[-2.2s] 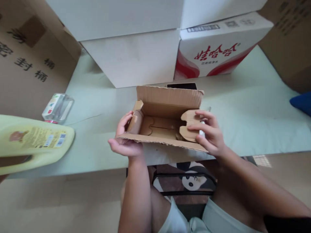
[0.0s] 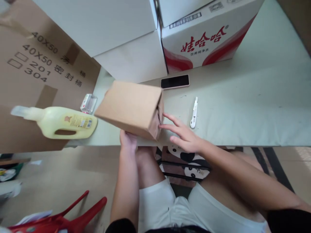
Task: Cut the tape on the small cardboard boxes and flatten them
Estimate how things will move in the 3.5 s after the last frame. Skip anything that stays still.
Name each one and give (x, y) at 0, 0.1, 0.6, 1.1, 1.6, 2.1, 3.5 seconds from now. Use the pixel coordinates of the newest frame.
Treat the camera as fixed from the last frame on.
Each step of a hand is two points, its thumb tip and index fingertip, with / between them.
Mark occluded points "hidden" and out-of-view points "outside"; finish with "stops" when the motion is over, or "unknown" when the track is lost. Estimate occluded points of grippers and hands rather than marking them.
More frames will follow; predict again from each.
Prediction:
small brown cardboard box: (131, 109) (136, 109) (158, 112) (157, 115) (159, 114) (159, 115) (144, 122)
white utility knife: (194, 113) (194, 113) (194, 113) (194, 113) (196, 108) (197, 137) (201, 101)
right hand: (169, 139)/(159, 126) (166, 143)/(157, 127) (180, 125)/(171, 118) (186, 115)/(184, 112) (191, 116)/(192, 111) (193, 139)/(187, 138) (195, 117)/(196, 107)

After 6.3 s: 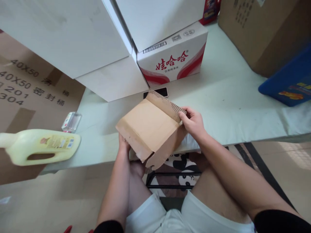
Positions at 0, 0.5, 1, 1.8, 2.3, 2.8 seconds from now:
small brown cardboard box: (152, 128) (144, 127) (141, 124) (170, 111) (239, 65) (208, 52)
left hand: (127, 124)/(129, 129) (120, 123)/(124, 126) (107, 125)/(117, 122) (129, 119)/(134, 120) (131, 120)/(134, 121) (125, 121)/(129, 122)
right hand: (179, 113)/(176, 113) (176, 114)/(175, 112) (165, 116)/(168, 113) (187, 141)/(197, 150) (239, 89)/(241, 89) (208, 98)/(212, 93)

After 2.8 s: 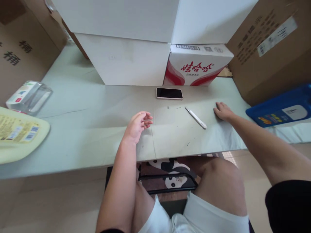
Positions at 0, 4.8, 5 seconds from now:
right hand: (214, 108)/(215, 105) (73, 133)/(80, 123) (73, 114)/(76, 104)

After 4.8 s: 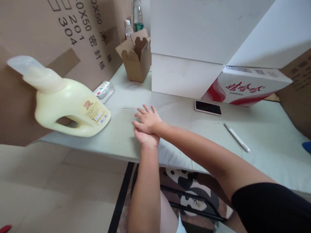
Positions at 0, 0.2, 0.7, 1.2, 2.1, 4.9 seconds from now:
small brown cardboard box: (136, 60) (136, 60) (131, 61) (123, 81) (213, 121) (247, 113)
right hand: (132, 122)/(134, 116) (132, 108)/(133, 101) (132, 70)/(135, 68) (138, 93)/(134, 88) (224, 140)/(217, 134) (251, 143)/(241, 125)

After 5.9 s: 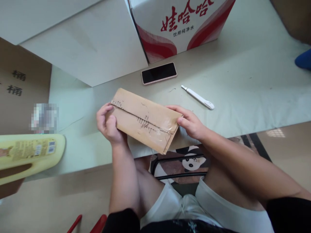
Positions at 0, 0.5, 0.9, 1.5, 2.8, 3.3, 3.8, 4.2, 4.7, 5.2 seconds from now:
small brown cardboard box: (144, 120) (142, 118) (139, 107) (144, 112) (141, 106) (141, 108) (110, 109) (128, 88) (144, 91) (143, 111)
white utility knife: (198, 97) (198, 97) (191, 93) (185, 94) (192, 121) (218, 118) (186, 100) (180, 103) hidden hidden
left hand: (113, 117)/(111, 109) (108, 116)/(108, 108) (105, 116)/(105, 107) (109, 118)/(112, 106) (109, 116)/(111, 106) (108, 117)/(109, 107) (81, 119)/(92, 107) (105, 114)/(111, 110) (117, 108)/(122, 107) (96, 114)/(117, 112)
right hand: (176, 120)/(162, 110) (178, 113)/(168, 105) (186, 108)/(187, 100) (188, 102)/(186, 93) (181, 122)/(179, 119) (210, 116)/(202, 112) (179, 112)/(180, 98) (162, 134)/(159, 106) (167, 132)/(166, 101) (174, 117)/(170, 108)

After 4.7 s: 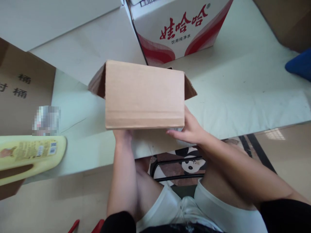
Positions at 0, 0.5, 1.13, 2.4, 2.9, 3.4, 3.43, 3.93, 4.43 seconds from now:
small brown cardboard box: (144, 95) (143, 113) (146, 102) (149, 111) (142, 113) (156, 127) (157, 128) (160, 125) (129, 99)
left hand: (119, 110)/(123, 109) (98, 115)/(119, 114) (108, 119)/(118, 113) unknown
right hand: (165, 132)/(165, 103) (173, 119)/(169, 110) (168, 130)/(169, 122) (184, 109)/(179, 109) (185, 103)/(181, 108) (182, 110)/(174, 111) (182, 110)/(174, 110) (185, 100)/(191, 86) (169, 120)/(172, 120)

